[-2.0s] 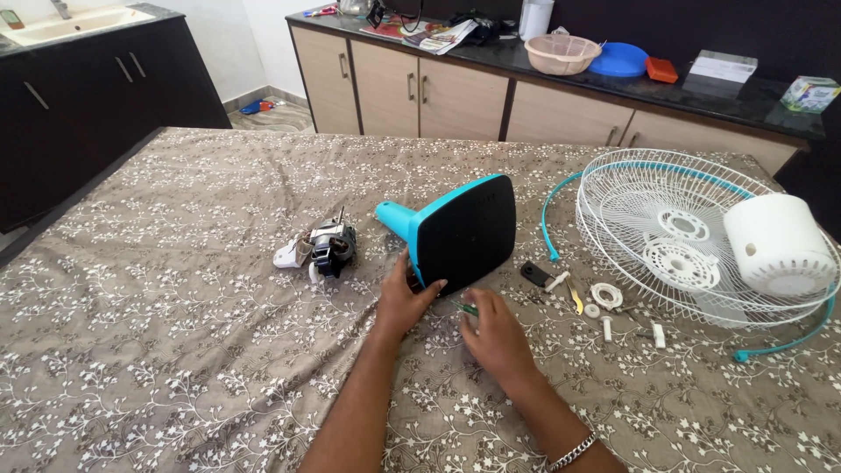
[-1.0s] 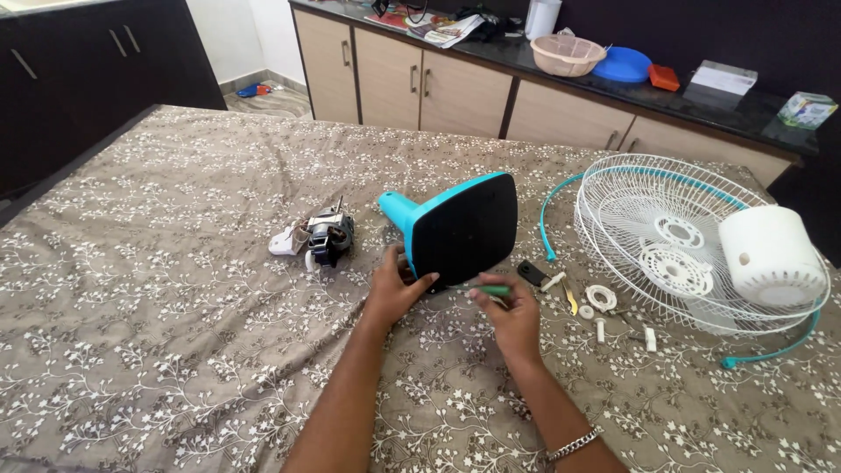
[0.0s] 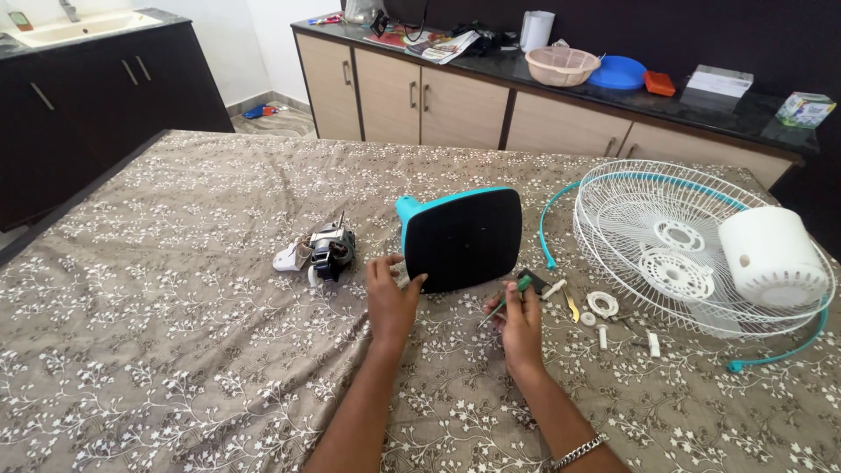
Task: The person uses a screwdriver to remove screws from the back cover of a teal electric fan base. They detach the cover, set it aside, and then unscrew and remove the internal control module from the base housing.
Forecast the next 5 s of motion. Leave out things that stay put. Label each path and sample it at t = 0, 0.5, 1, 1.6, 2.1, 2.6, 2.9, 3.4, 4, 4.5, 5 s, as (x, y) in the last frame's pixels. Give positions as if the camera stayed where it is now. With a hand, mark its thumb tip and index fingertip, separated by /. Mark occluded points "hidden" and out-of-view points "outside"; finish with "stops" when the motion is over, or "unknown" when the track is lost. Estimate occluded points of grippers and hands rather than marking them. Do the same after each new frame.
teal fan base housing: (438, 229) (432, 231) (448, 230) (453, 223) (456, 218) (494, 237) stops
black vented cover plate: (463, 240) (454, 243) (460, 249) (459, 248) (462, 260) (457, 263) (459, 254) (466, 249) (460, 218) (421, 216) (424, 213)
green-handled screwdriver: (516, 289) (508, 288) (526, 277) (503, 206) (528, 228) (530, 228) (538, 229) (546, 236) (476, 281) (470, 290) (469, 295)
left hand: (425, 277)/(400, 261) (415, 275)/(394, 261) (444, 252)/(429, 207) (458, 242)/(423, 203) (461, 252)/(436, 224) (413, 299)/(400, 277) (408, 273)/(397, 250) (408, 267)/(408, 262) (428, 277)/(428, 271) (431, 278)/(433, 273) (437, 281)/(436, 274)
right hand: (513, 284)/(499, 291) (504, 286)/(491, 290) (520, 279)/(510, 271) (474, 241)/(496, 184) (494, 234)/(510, 223) (524, 221)/(513, 226) (530, 219)/(518, 222) (543, 219)/(518, 229) (455, 276)/(458, 274) (447, 286)/(446, 280) (445, 291)/(448, 277)

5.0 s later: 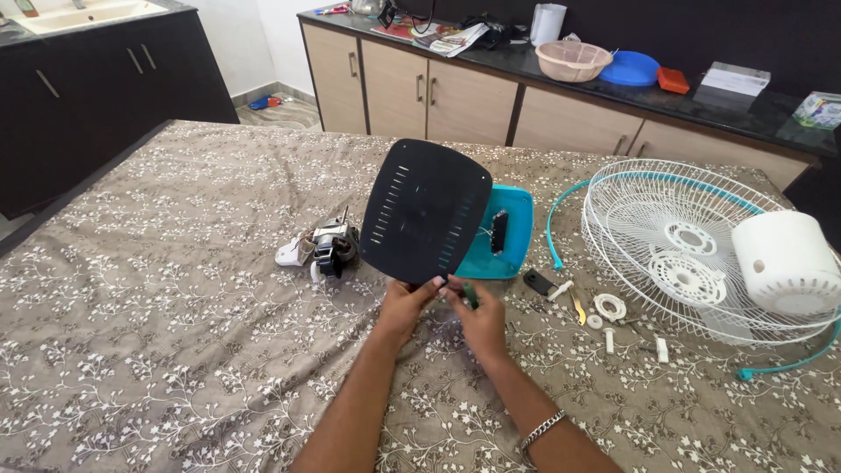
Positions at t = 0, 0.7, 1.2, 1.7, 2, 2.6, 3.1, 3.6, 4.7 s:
black vented cover plate: (426, 213) (430, 215) (442, 218) (456, 253) (450, 289) (416, 373) (408, 351) (435, 300) (428, 320)
green-handled screwdriver: (470, 297) (478, 288) (530, 313) (562, 292) (536, 291) (492, 301) (534, 296) (534, 329) hidden
left hand: (437, 282)/(437, 274) (441, 286)/(435, 269) (440, 286)/(436, 277) (406, 278)/(412, 259) (395, 279)/(394, 254) (338, 331)/(354, 320) (384, 300)/(384, 300) (398, 264)/(401, 266) (398, 280)/(398, 275)
right hand: (445, 292)/(449, 279) (459, 282)/(463, 281) (510, 323)/(518, 317) (565, 268)/(538, 274) (515, 297)/(511, 289) (466, 302)/(465, 301) (521, 301)/(526, 284) (512, 329)/(530, 308) (490, 323)/(506, 323)

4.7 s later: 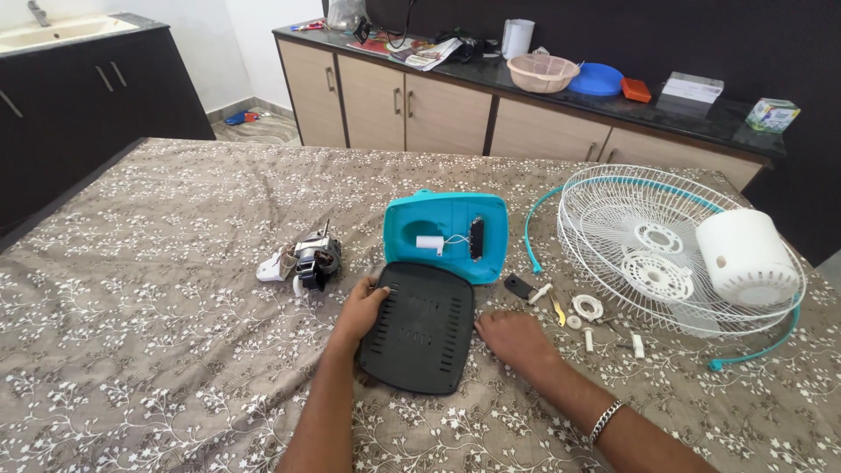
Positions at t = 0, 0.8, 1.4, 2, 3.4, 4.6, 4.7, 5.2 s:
black vented cover plate: (417, 327) (418, 334) (419, 335) (419, 333) (364, 359) (265, 383) stops
green-handled screwdriver: hidden hidden hidden (540, 359) (540, 359) (523, 346) (521, 336) (493, 265)
left hand: (386, 288)/(385, 283) (392, 295)/(385, 292) (392, 294)/(382, 288) (391, 295)/(384, 291) (338, 311)/(329, 301) (372, 264)/(355, 247) (394, 261)/(371, 243) (392, 279)/(381, 265)
right hand: (477, 327)/(493, 326) (451, 306)/(464, 314) (476, 332)/(495, 316) (505, 341)/(497, 333) (470, 323)/(471, 317) (512, 348)/(513, 328) (511, 339)/(516, 330) (498, 281)/(506, 277)

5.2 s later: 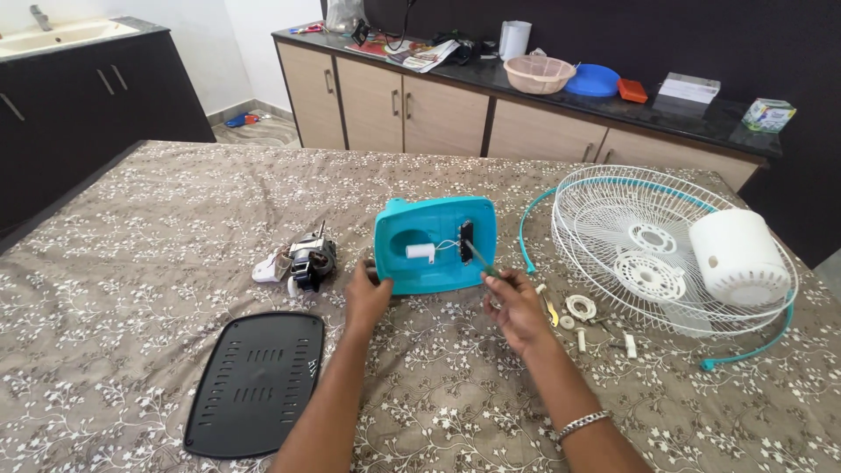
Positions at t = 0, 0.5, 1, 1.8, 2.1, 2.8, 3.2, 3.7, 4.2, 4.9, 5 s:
teal fan base housing: (435, 244) (426, 261) (438, 261) (433, 261) (439, 267) (430, 268) (433, 269) stops
green-handled screwdriver: (485, 264) (471, 285) (466, 286) (458, 294) (463, 308) (444, 326) (445, 321) (446, 323) (448, 324) (442, 315) (442, 313)
white cylindrical capacitor module: (420, 251) (410, 269) (423, 268) (421, 272) stops
left hand: (387, 278)/(376, 264) (375, 290)/(349, 263) (384, 286)/(401, 269) (429, 288)/(424, 264) (432, 293)/(432, 270) (427, 291)/(423, 269) (431, 294)/(427, 272) (432, 296)/(431, 273) (431, 297)/(431, 272) (433, 298)/(433, 275) (434, 299)/(436, 282)
right hand: (492, 281)/(500, 277) (466, 288)/(472, 282) (475, 288)/(469, 286) (455, 301)/(451, 291) (449, 310)/(451, 296) (435, 326)/(441, 315) (432, 323)/(441, 314) (432, 322)/(443, 313) (433, 322)/(445, 313) (439, 327)/(434, 319) (440, 326)/(433, 319)

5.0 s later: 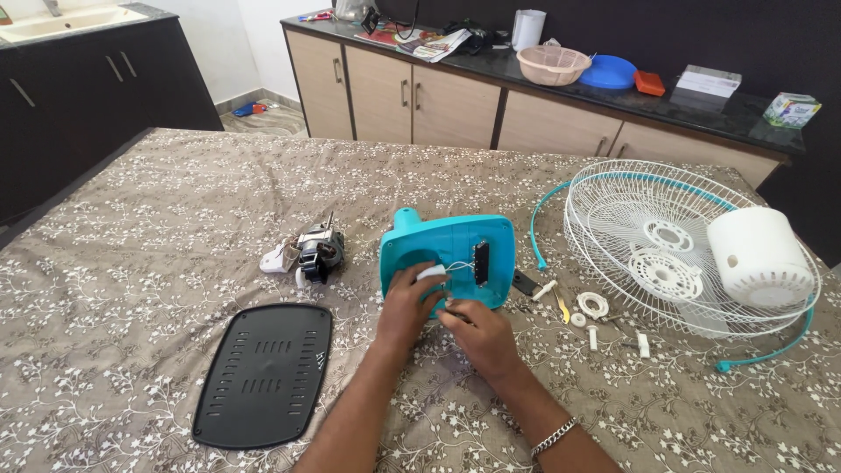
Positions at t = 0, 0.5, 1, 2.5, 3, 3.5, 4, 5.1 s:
right hand: (448, 321)/(441, 314) (442, 326)/(439, 312) (452, 321)/(441, 313) (446, 330)/(431, 322) (446, 330)/(435, 321) (444, 332)/(434, 324) (441, 331)/(432, 321) (438, 334)/(426, 325)

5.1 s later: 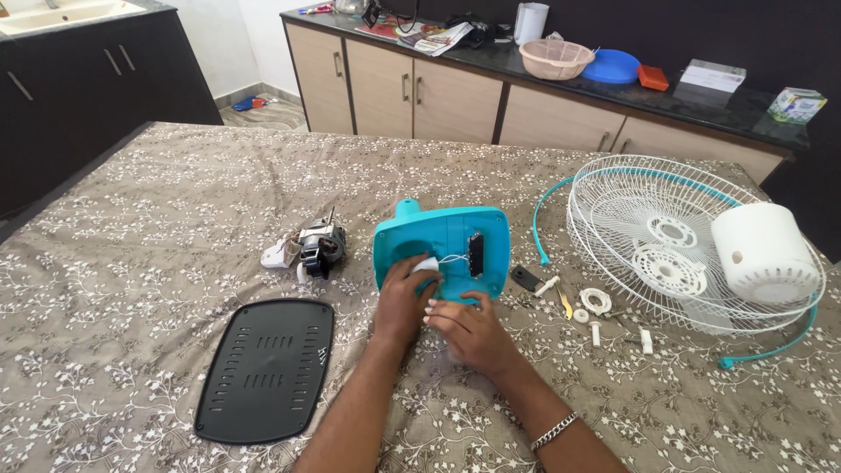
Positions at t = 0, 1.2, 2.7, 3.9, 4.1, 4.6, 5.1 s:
green-handled screwdriver: hidden (450, 317) (451, 320) (451, 320) (451, 320) (455, 318) (487, 288)
left hand: (436, 287)/(437, 275) (434, 284)/(441, 275) (451, 295)/(451, 282) (326, 322)/(324, 310) (326, 316)/(322, 306) (346, 258)/(328, 247) (376, 276)/(360, 251)
right hand: (440, 330)/(429, 321) (438, 321)/(442, 307) (462, 291)/(458, 280) (446, 310)/(448, 301) (445, 310)/(448, 301) (451, 335)/(456, 310) (484, 290)/(484, 287)

